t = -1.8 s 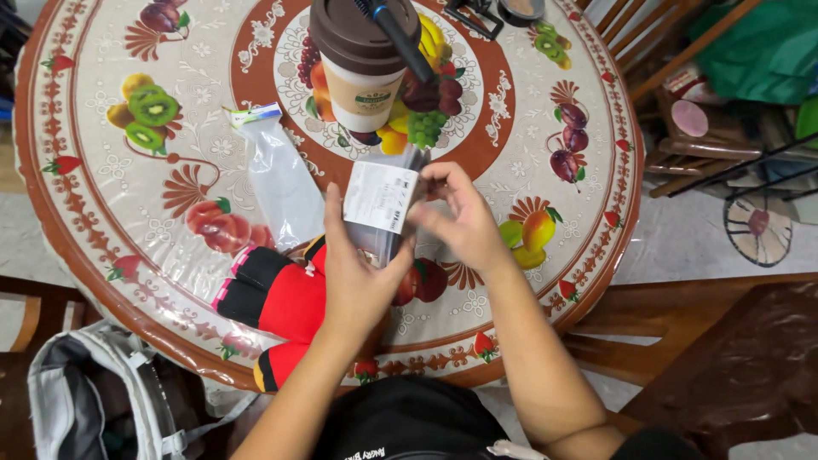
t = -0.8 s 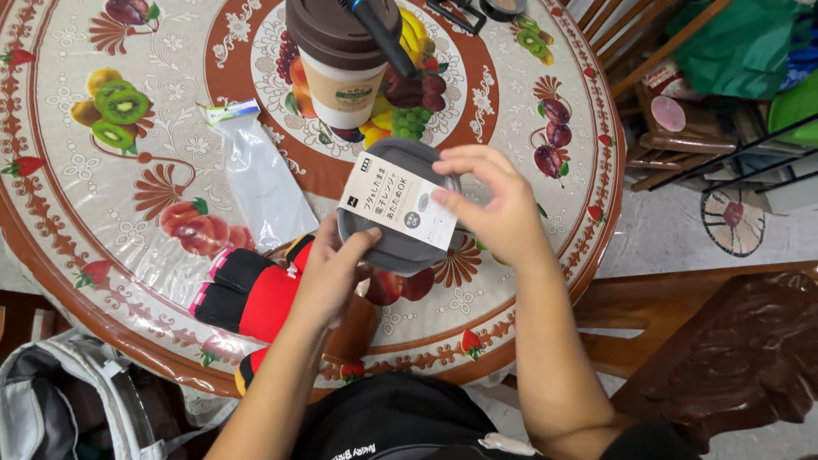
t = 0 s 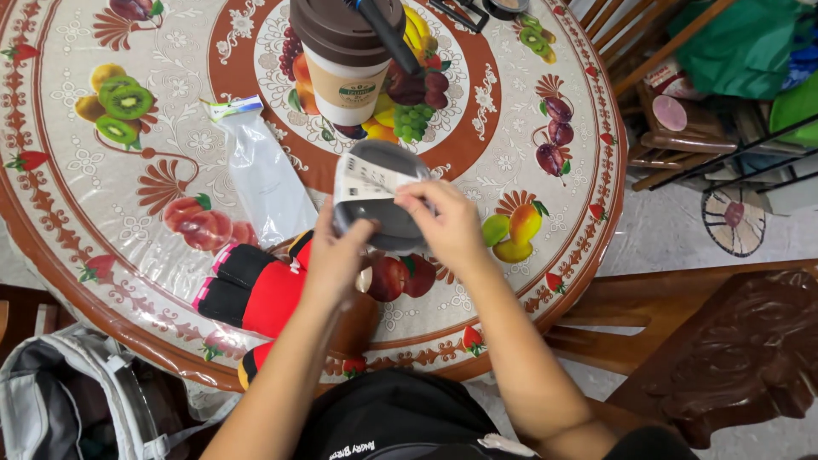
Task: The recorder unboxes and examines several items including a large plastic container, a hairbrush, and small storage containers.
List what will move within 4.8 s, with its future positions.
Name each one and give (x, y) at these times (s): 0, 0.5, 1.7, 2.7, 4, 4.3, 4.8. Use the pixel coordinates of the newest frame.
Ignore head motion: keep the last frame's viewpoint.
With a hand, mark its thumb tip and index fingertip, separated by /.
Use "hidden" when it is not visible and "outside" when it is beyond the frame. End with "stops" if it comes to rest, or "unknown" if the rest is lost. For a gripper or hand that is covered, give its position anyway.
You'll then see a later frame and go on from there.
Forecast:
white printed paper sleeve: (373, 183) (405, 174) (408, 176) (399, 167) (402, 216) (373, 192) (347, 226)
clear plastic container: (382, 204) (394, 211) (391, 220) (417, 213) (416, 230) (431, 222) (414, 230)
gray translucent lid: (382, 197) (379, 193) hidden hidden (383, 215) (402, 192) (376, 158)
left hand: (370, 222)/(331, 196) (351, 209)/(417, 239) (415, 248)/(357, 190) (415, 262)/(400, 206) (394, 188)/(383, 198) (350, 171)/(351, 176) (311, 193)/(316, 201)
right hand: (412, 198)/(410, 195) (413, 247)/(438, 148) (430, 220)/(454, 153) (430, 215)/(453, 136) (413, 212)/(426, 199) (459, 199)/(471, 195) (440, 215)/(444, 201)

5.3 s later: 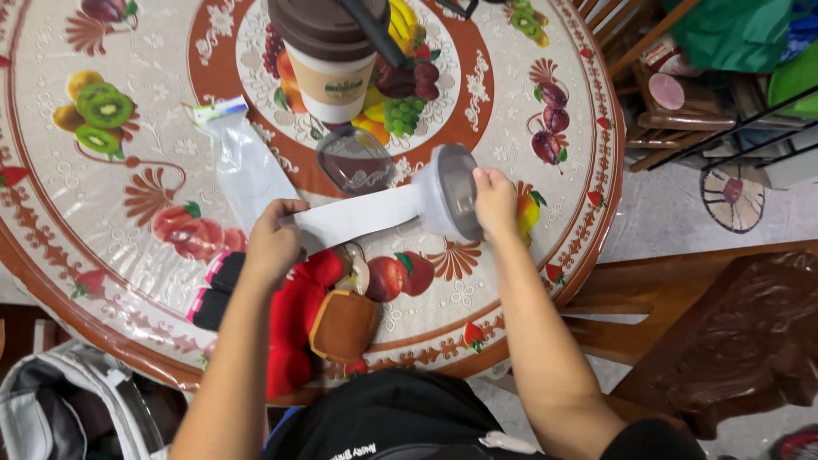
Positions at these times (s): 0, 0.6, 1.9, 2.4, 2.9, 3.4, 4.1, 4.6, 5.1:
white printed paper sleeve: (358, 216) (387, 168) (459, 168) (562, 104) (436, 153) stops
clear plastic container: (437, 197) (467, 188) (405, 230) (325, 181) (276, 215) (303, 211) (257, 189) (302, 186) (336, 199)
gray translucent lid: (355, 160) (355, 160) (355, 160) (355, 160) (355, 160) (398, 176) stops
gray translucent lid: (458, 193) (494, 191) (421, 266) (332, 205) (276, 210) (332, 211) (376, 187) (398, 219) (397, 223)
left hand: (298, 234)/(311, 210) (326, 217)/(337, 175) (414, 254)/(374, 192) (279, 199)/(317, 193) (199, 221)/(291, 192) (287, 227)/(319, 212) (253, 206)/(260, 186) (293, 206)/(305, 191) (357, 220)/(291, 152)
right hand: (479, 167)/(477, 170) (525, 149)/(518, 146) (435, 185)/(426, 169) (533, 109)/(520, 101) (382, 215)/(378, 207) (391, 204)/(402, 184) (430, 200)/(416, 189) (377, 238)/(390, 214) (373, 226)/(352, 213)

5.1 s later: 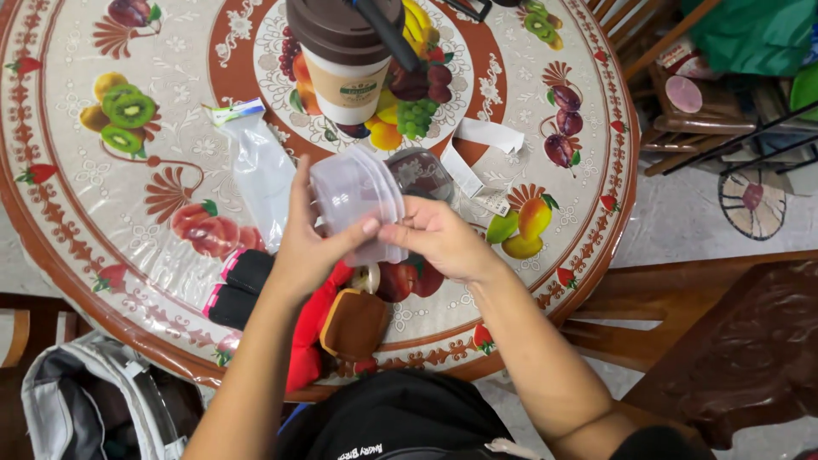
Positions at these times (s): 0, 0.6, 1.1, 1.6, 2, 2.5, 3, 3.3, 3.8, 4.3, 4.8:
clear plastic container: (350, 204) (266, 198) (258, 203) (289, 206) (312, 215) (329, 219) (341, 221) (343, 220) (370, 221) (382, 220) (383, 212)
clear plastic container: hidden (397, 175) (313, 177) (307, 166) stops
gray translucent lid: (409, 229) (409, 234) (409, 234) (405, 227) (439, 175) (358, 221) (358, 214) (350, 215) (371, 218) (383, 226) (384, 211)
left hand: (370, 225)/(307, 160) (191, 196)/(304, 161) (185, 201)/(279, 166) (216, 207)/(305, 192) (241, 210)/(316, 194) (306, 222)/(334, 195) (285, 226)/(331, 184) (287, 220)/(332, 189) (293, 201)/(331, 181) (371, 236)/(348, 191) (348, 219)/(323, 188)
right hand: (385, 231)/(365, 218) (421, 190)/(409, 179) (340, 216)/(341, 198) (388, 271)/(410, 214) (499, 178)/(486, 174) (369, 265)/(375, 244) (360, 276)/(350, 234) (334, 296)/(329, 233) (400, 219)/(398, 177) (411, 226)/(409, 185) (411, 212)/(428, 176)

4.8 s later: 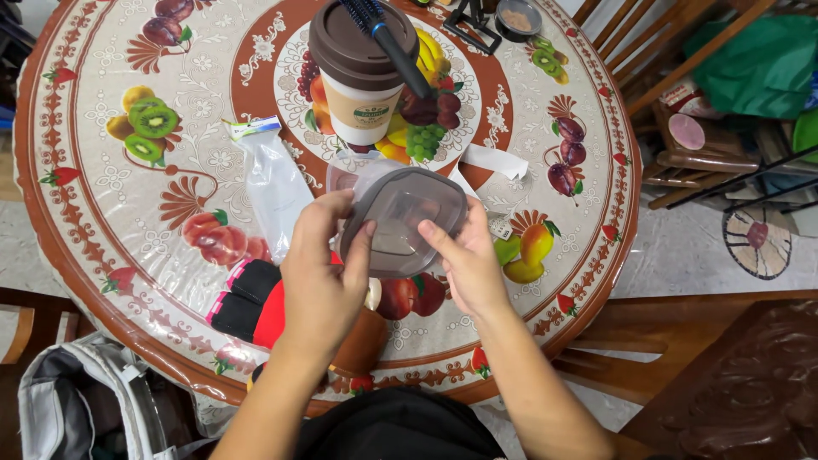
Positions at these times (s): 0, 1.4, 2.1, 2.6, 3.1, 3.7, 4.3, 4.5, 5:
clear plastic container: (401, 224) (365, 221) (354, 228) (357, 235) (345, 219) (270, 212) (296, 178) (291, 168) (291, 168)
clear plastic container: (355, 172) (355, 172) (355, 172) (355, 172) (355, 172) (355, 172) (371, 176) (368, 157) (319, 195)
gray translucent lid: (404, 222) (447, 134) (376, 220) (383, 228) (351, 196) (263, 198) (296, 172) (290, 164) (290, 164)
left hand: (369, 228)/(349, 198) (369, 251)/(330, 166) (303, 207)/(364, 188) (323, 207)/(385, 198) (293, 188)/(358, 182) (249, 211)/(245, 206) (280, 166)/(241, 177) (318, 176)/(290, 175) (307, 209)/(282, 198)
right hand: (427, 226)/(445, 192) (491, 184)/(499, 159) (425, 261)/(411, 217) (393, 282)/(364, 204) (361, 276)/(365, 191) (393, 214)/(401, 187) (418, 213)/(420, 204) (424, 213)/(424, 205) (420, 233)/(424, 226)

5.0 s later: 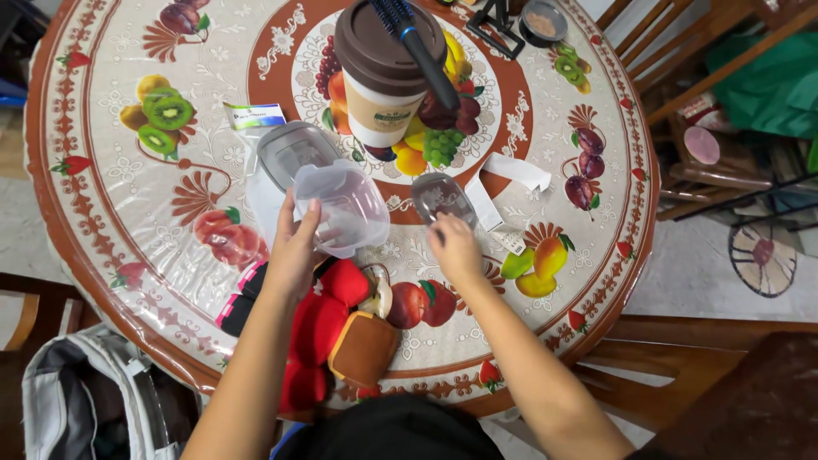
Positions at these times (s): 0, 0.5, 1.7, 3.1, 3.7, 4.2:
clear plastic container: (341, 208) (392, 223) (421, 282) (437, 261) (434, 257) (420, 291)
gray translucent lid: (444, 202) (404, 218) (410, 256) (421, 235) (422, 229) (409, 248)
left hand: (315, 207)/(288, 194) (345, 208)/(334, 190) (381, 226)/(374, 204) (361, 222)/(348, 221) (372, 232)/(354, 229) (378, 232)/(366, 200)
right hand: (428, 236)/(433, 229) (384, 252)/(388, 242) (412, 232)/(412, 197) (452, 203)/(453, 198) (449, 207)/(460, 202) (424, 224)/(429, 185)

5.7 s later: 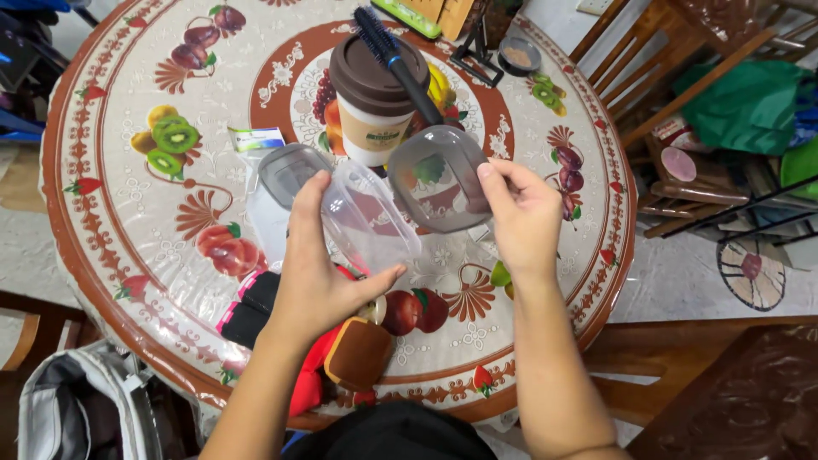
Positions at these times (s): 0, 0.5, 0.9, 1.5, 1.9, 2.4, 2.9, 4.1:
clear plastic container: (368, 224) (373, 227) (372, 224) (363, 222) (361, 225) (372, 250) (376, 251) (389, 242)
gray translucent lid: (442, 179) (397, 211) (392, 207) (384, 208) (409, 196) (393, 238) (380, 244) (359, 240)
left hand: (399, 270)/(324, 176) (412, 279)/(339, 173) (410, 274)/(344, 171) (402, 269)/(315, 174) (395, 268)/(313, 178) (369, 290)/(354, 191) (303, 261)/(369, 209) (345, 222)/(397, 229)
right hand: (484, 170)/(477, 164) (441, 251)/(408, 220) (423, 261)/(400, 213) (432, 247)/(423, 229) (467, 205)/(457, 196) (423, 282)/(400, 269) (435, 215)/(439, 166) (398, 322)/(424, 168)

